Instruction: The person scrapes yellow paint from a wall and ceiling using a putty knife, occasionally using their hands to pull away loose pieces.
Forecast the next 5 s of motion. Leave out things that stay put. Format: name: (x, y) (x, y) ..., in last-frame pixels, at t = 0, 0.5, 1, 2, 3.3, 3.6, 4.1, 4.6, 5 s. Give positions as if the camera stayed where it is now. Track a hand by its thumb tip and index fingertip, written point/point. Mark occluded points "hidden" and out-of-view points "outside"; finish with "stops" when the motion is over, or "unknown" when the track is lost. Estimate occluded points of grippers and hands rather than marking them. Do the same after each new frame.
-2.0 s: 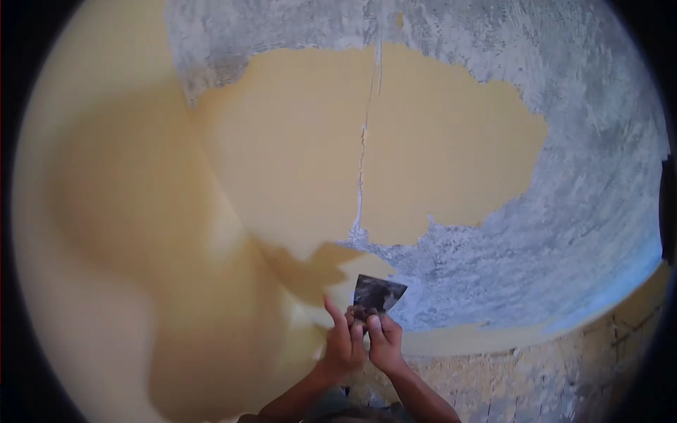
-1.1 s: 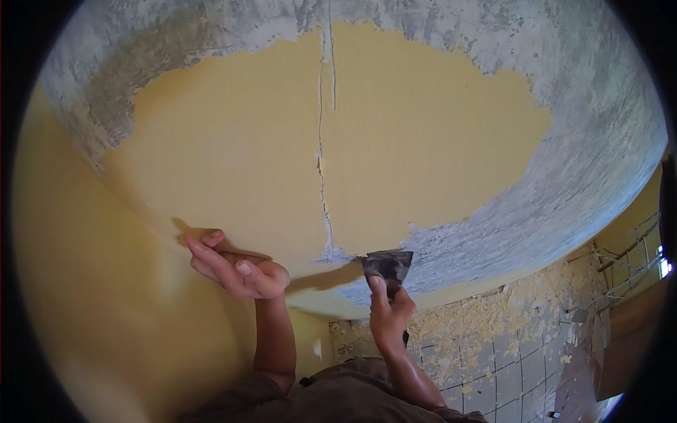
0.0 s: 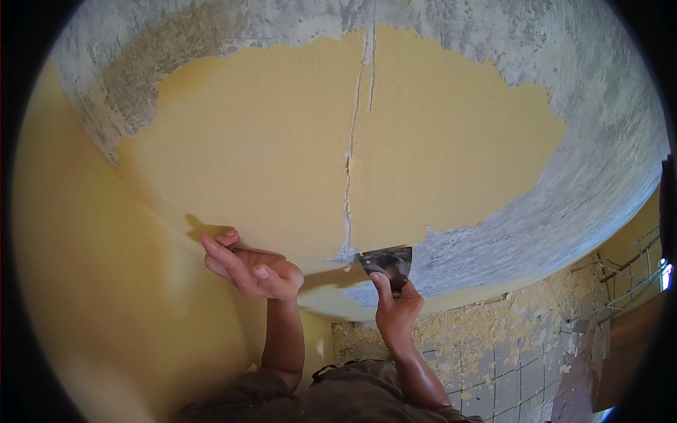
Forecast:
dark metal putty knife: (389, 269) (395, 268) (399, 272) (408, 269) (430, 272) (432, 270) (431, 257) (438, 264) (443, 249)
left hand: (256, 268)/(198, 234) (252, 268)/(199, 234) (256, 272)/(196, 239) (268, 275)/(213, 240) (266, 276)/(219, 243) (267, 276)/(219, 243) (270, 277)/(221, 244) (278, 274)/(223, 237) (281, 271)/(228, 234)
right hand: (377, 277)/(380, 278) (383, 276)/(386, 275) (384, 279)/(387, 280) (394, 274)/(393, 280) (416, 273)/(414, 282) (419, 271)/(415, 280) (420, 264)/(418, 275) (426, 265)/(422, 276) (432, 266)/(429, 269)

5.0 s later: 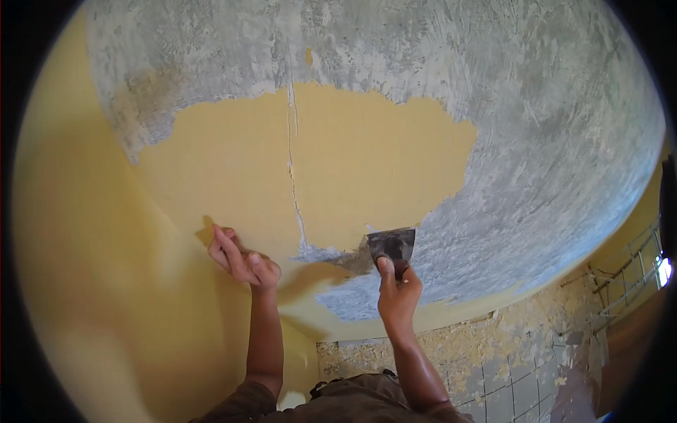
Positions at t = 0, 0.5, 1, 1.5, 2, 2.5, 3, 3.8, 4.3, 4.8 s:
dark metal putty knife: (394, 251) (385, 269) (374, 259) (375, 264) (375, 265) (374, 267) (381, 262) (381, 260) (384, 258) (387, 252)
left hand: (250, 255)/(214, 224) (290, 265)/(252, 235) (303, 276)/(263, 251) stops
right hand: (382, 265)/(383, 270) (376, 276)/(375, 277) (367, 269)/(368, 274) (365, 270)/(365, 280) (364, 273)/(365, 284) (366, 270)/(367, 285) (372, 267)/(375, 285) (372, 263)/(375, 280) (376, 264)/(379, 281) (377, 258)/(377, 269)

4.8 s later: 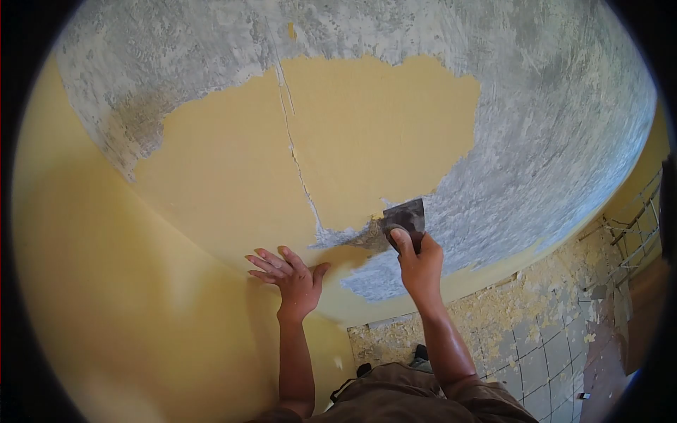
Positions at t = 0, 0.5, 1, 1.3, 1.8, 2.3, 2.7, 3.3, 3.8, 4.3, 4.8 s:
dark metal putty knife: (406, 224) (409, 234) (406, 227) (406, 226) (410, 233) (413, 215) (417, 215) (407, 214) (409, 228) (403, 220) (409, 222)
left hand: (324, 263)/(278, 246) (307, 357)/(305, 302) (271, 385)/(512, 388) (302, 398)/(529, 407) (314, 395)/(487, 409) (323, 286)/(261, 252) (310, 251)/(242, 236) unknown
right hand: (397, 233)/(399, 244) (401, 236)/(404, 258) (399, 231)/(402, 247) (399, 232)/(400, 249) (402, 237)/(404, 253) (407, 224)/(408, 236) (410, 222)/(413, 228) (399, 225)/(403, 230) (399, 233)/(402, 251) (395, 230)/(398, 235) (400, 231)/(403, 236)

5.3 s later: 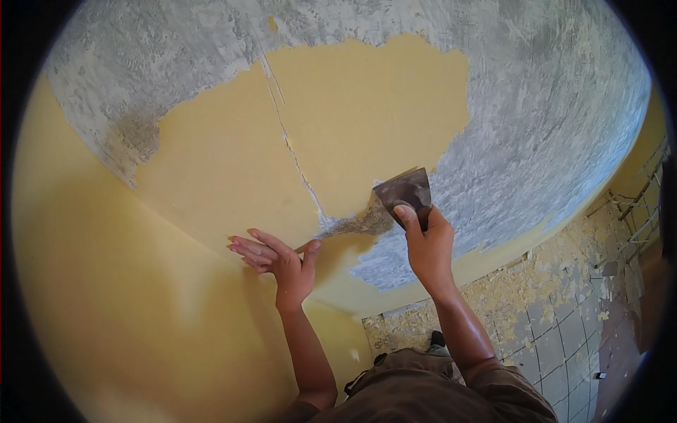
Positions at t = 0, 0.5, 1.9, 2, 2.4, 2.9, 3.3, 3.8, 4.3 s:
dark metal putty knife: (407, 198) (405, 191) (396, 188) (403, 199) (415, 206) (404, 202) stops
right hand: (401, 209)/(409, 220) (398, 203)/(406, 213) (387, 203)/(393, 210) (393, 207)/(402, 223) (405, 216)/(411, 220) (398, 214)/(407, 219) (397, 216)/(404, 221) (396, 209)/(403, 211) (400, 209)/(409, 218)

